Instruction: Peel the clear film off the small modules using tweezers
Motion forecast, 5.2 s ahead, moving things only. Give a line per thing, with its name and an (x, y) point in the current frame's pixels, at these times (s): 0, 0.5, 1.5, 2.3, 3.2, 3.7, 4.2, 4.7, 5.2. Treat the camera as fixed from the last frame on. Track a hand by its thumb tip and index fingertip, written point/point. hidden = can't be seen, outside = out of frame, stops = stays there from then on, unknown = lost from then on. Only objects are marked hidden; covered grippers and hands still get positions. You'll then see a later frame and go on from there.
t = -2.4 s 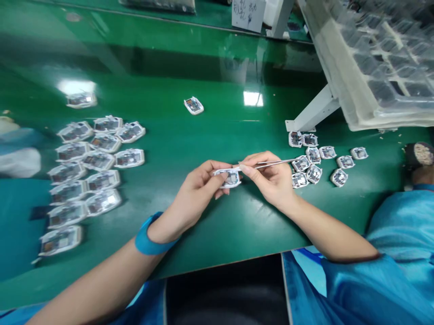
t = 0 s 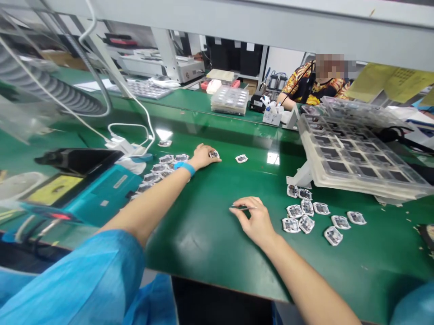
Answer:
metal tweezers: (241, 208) (265, 193) (260, 196) stops
small white module: (214, 154) (233, 192) stops
left hand: (226, 160)/(218, 152) (241, 205)/(242, 189) (238, 200)/(238, 197) (234, 196)/(241, 198) (238, 196)/(242, 199) (239, 202)/(241, 198) (238, 203)/(241, 197) (238, 204)/(241, 198) (238, 200)/(241, 197)
right hand: (232, 208)/(233, 208) (252, 190)/(252, 190) (246, 195)/(247, 194) stops

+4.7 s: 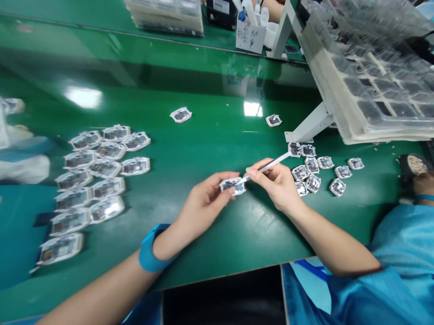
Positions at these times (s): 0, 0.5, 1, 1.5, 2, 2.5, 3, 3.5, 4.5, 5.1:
metal tweezers: (267, 167) (270, 169) (270, 169) (269, 169) (270, 169) (269, 171) (268, 177) (265, 171) (267, 171) (268, 173)
left hand: (238, 189)/(239, 178) (237, 183)/(238, 176) (235, 185)/(238, 176) (234, 184)/(238, 175) (236, 184)/(237, 174) (237, 183)/(238, 174) (234, 178)/(237, 175) (233, 181)/(240, 179) (235, 189)/(241, 179) (236, 185)/(237, 176)
right hand: (246, 171)/(248, 172) (246, 173)/(249, 172) (245, 172)/(248, 173) (246, 173)/(249, 173) (245, 174)/(249, 173) (244, 176)/(247, 175) (243, 180)/(244, 181) (241, 179)/(245, 179) stops

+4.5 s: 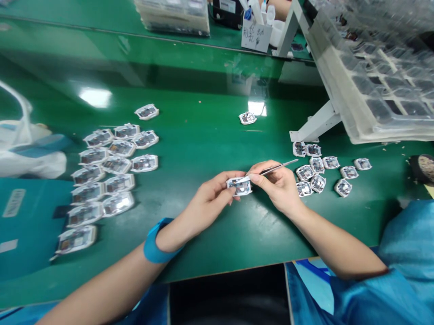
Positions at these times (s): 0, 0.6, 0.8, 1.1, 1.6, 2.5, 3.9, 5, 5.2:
metal tweezers: (272, 170) (272, 172) (267, 177) (263, 188) (245, 190) (266, 189) (267, 178) (267, 185) (270, 174)
small white module: (239, 186) (237, 184) (212, 175) (162, 182) (144, 185) stops
small white module: (247, 117) (247, 117) (247, 117) (247, 117) (247, 117) (232, 180) (231, 179) (233, 184) (233, 183)
left hand: (240, 187)/(245, 177) (241, 183)/(242, 175) (223, 180)/(219, 170) (172, 178)/(173, 172) (235, 129)/(224, 113) (235, 190)/(239, 172) (234, 185)/(237, 171) (235, 179)/(242, 175) (234, 178)/(240, 174)
right hand: (248, 176)/(253, 175) (249, 177)/(251, 175) (249, 181)/(250, 178) (240, 191)/(242, 189) (233, 195)/(234, 193) (241, 188)/(240, 188) (246, 180)/(247, 181) (242, 186)/(241, 184) (247, 179)/(247, 178)

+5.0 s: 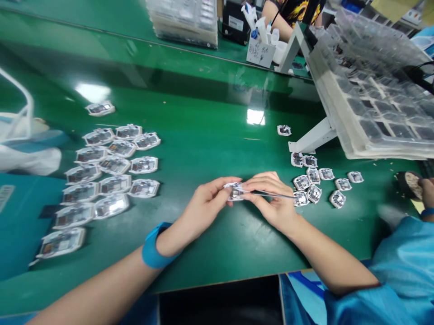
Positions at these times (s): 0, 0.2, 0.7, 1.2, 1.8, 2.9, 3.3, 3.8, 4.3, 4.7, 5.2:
metal tweezers: (267, 193) (271, 183) (270, 181) (273, 178) (275, 176) (273, 179) (270, 186) (269, 179) (270, 176) (272, 178) (273, 180)
right hand: (243, 194)/(242, 192) (248, 187)/(248, 186) (250, 184)/(251, 181) (252, 181)/(252, 179) (251, 180)/(252, 179) (249, 183)/(250, 181) (246, 187)/(247, 186) (245, 186)/(247, 184) (247, 181)/(248, 181) (248, 183)/(250, 181) (248, 185)/(250, 184)

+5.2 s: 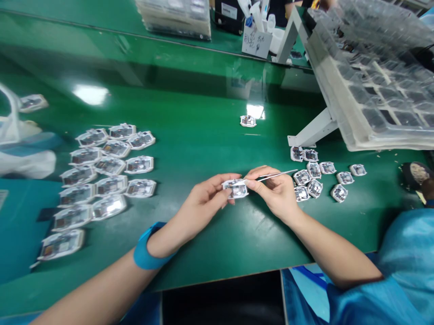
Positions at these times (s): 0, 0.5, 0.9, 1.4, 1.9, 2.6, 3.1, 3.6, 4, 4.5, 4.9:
metal tweezers: (271, 176) (270, 174) (268, 177) (268, 177) (266, 193) (267, 185) (265, 180) (266, 181) (268, 179) (268, 185) (270, 182)
small white module: (235, 189) (230, 185) (233, 190) (233, 191) (229, 193) (230, 194) (230, 195) (229, 195) (234, 191) stops
left hand: (238, 189)/(241, 178) (229, 177)/(235, 178) (232, 179)/(237, 183) (234, 178)/(236, 183) (235, 179)/(233, 187) (235, 180)/(236, 188) (236, 184)/(235, 190) (236, 184)/(235, 191) (237, 184)/(238, 185) (236, 185)/(237, 185) (244, 196)/(241, 183)
right hand: (245, 182)/(247, 181) (248, 176)/(249, 173) (245, 180)/(246, 177) (244, 181)/(246, 180) (241, 193)/(239, 194) (243, 188)/(243, 187) (242, 186)/(243, 185) (243, 186)/(243, 187) (244, 182)/(244, 183) (242, 186)/(242, 187) (245, 184)/(244, 184)

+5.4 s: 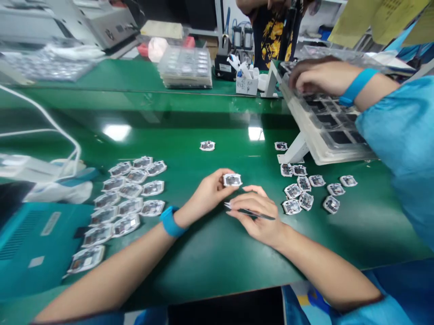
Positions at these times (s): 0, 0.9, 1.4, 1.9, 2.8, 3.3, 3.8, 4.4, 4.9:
metal tweezers: (250, 212) (249, 208) (256, 200) (252, 198) (251, 198) (257, 189) stops
small white module: (232, 181) (220, 146) stops
small white module: (207, 145) (203, 147) (224, 197) (219, 197) (224, 202) (223, 199) stops
left hand: (239, 185)/(236, 176) (208, 154)/(203, 146) (232, 207)/(231, 190) (229, 203)/(231, 191) (234, 206)/(236, 199) (227, 195)/(231, 195) (228, 197)/(232, 196) (228, 198)/(232, 197) (231, 200)/(230, 195)
right hand: (231, 212)/(228, 212) (232, 207)/(232, 206) (234, 200)/(234, 200) (233, 202)/(233, 202) (231, 202)/(232, 201) (238, 194)/(239, 194) (237, 191)/(240, 192) stops

